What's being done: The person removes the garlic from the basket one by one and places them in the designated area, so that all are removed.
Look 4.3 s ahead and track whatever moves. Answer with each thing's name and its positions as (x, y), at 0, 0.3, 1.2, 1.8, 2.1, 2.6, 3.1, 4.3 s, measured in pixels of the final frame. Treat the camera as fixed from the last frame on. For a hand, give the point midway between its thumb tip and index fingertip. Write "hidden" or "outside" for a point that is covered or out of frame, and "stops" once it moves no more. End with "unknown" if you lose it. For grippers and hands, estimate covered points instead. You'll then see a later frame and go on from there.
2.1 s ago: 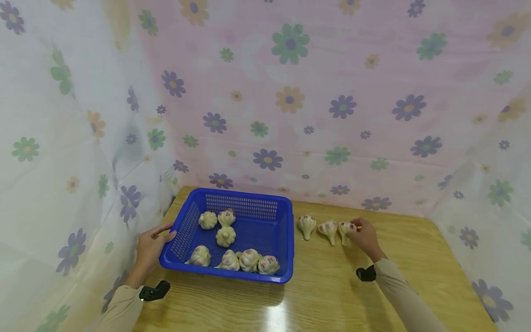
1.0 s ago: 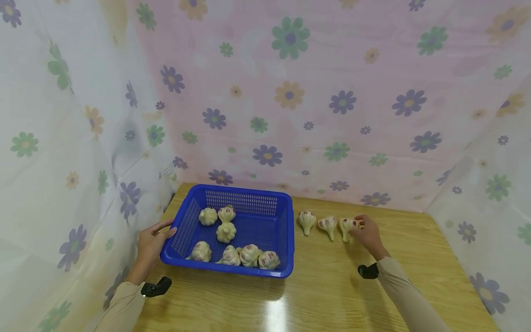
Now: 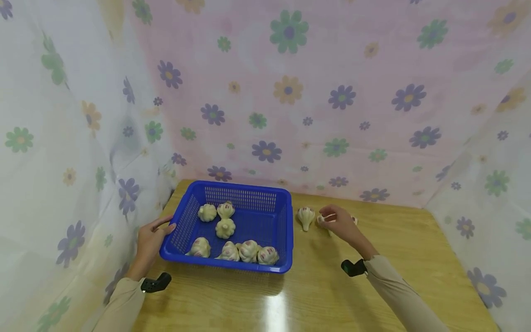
right hand: (325, 218) (313, 220) (281, 227) (268, 235) (265, 241) (266, 255) (270, 259) (265, 260)

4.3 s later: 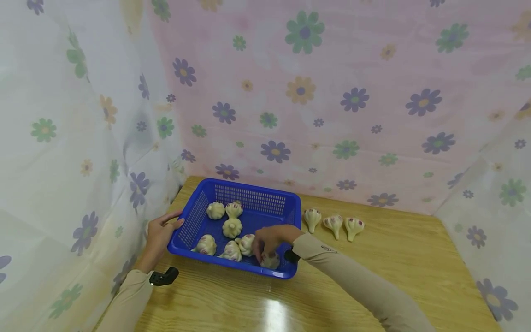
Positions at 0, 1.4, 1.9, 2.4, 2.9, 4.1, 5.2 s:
white garlic bulb with purple streaks: (270, 261) (261, 244) (274, 232) (291, 225) (308, 220) (332, 222) (350, 231)
right hand: (271, 260) (263, 245) (276, 232) (294, 225) (311, 220) (335, 219) (354, 228)

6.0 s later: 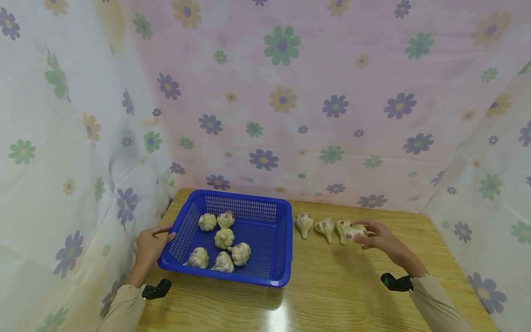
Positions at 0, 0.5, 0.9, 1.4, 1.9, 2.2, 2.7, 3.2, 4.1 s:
white garlic bulb with purple streaks: (355, 232) (363, 230) (366, 230) (366, 230) (366, 232) (366, 231) (367, 233) stops
right hand: (360, 232) (367, 227) (372, 225) (375, 225) (374, 226) (373, 228) (376, 229) (379, 225) (346, 212)

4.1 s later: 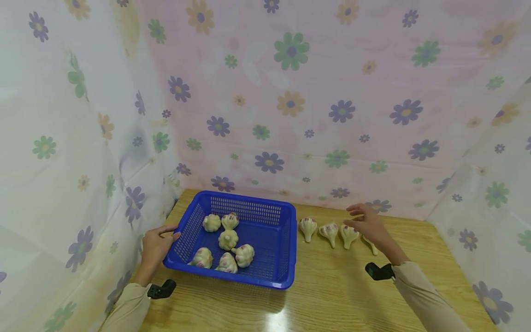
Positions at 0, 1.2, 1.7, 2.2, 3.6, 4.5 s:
white garlic bulb with purple streaks: (244, 255) (244, 255) (244, 255) (244, 255) (248, 265) (246, 263)
right hand: (351, 216) (296, 225) (274, 236) (255, 247) (255, 260) (249, 268)

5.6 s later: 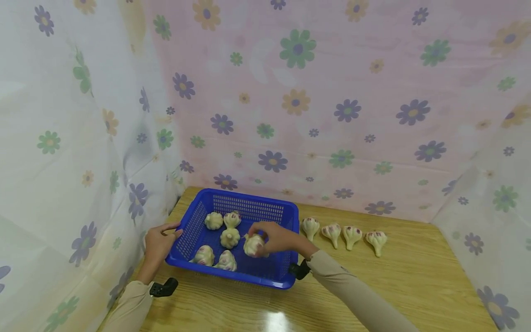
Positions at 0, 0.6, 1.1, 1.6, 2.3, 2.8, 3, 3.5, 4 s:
white garlic bulb with purple streaks: (254, 245) (268, 240) (284, 239) (303, 238) (329, 233) (348, 233) (353, 235) (365, 236) (377, 234)
right hand: (255, 249) (270, 242) (287, 241) (307, 238) (333, 233) (352, 232) (357, 233) (370, 233) (382, 231)

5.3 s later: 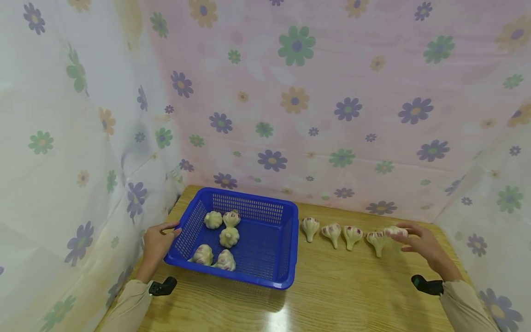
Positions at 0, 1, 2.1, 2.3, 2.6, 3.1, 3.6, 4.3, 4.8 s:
white garlic bulb with purple streaks: (396, 233) (402, 237) (400, 242) stops
right hand: (402, 230) (408, 234) (408, 237) (410, 239) (414, 239) (396, 226) (364, 223) (323, 229) (300, 231)

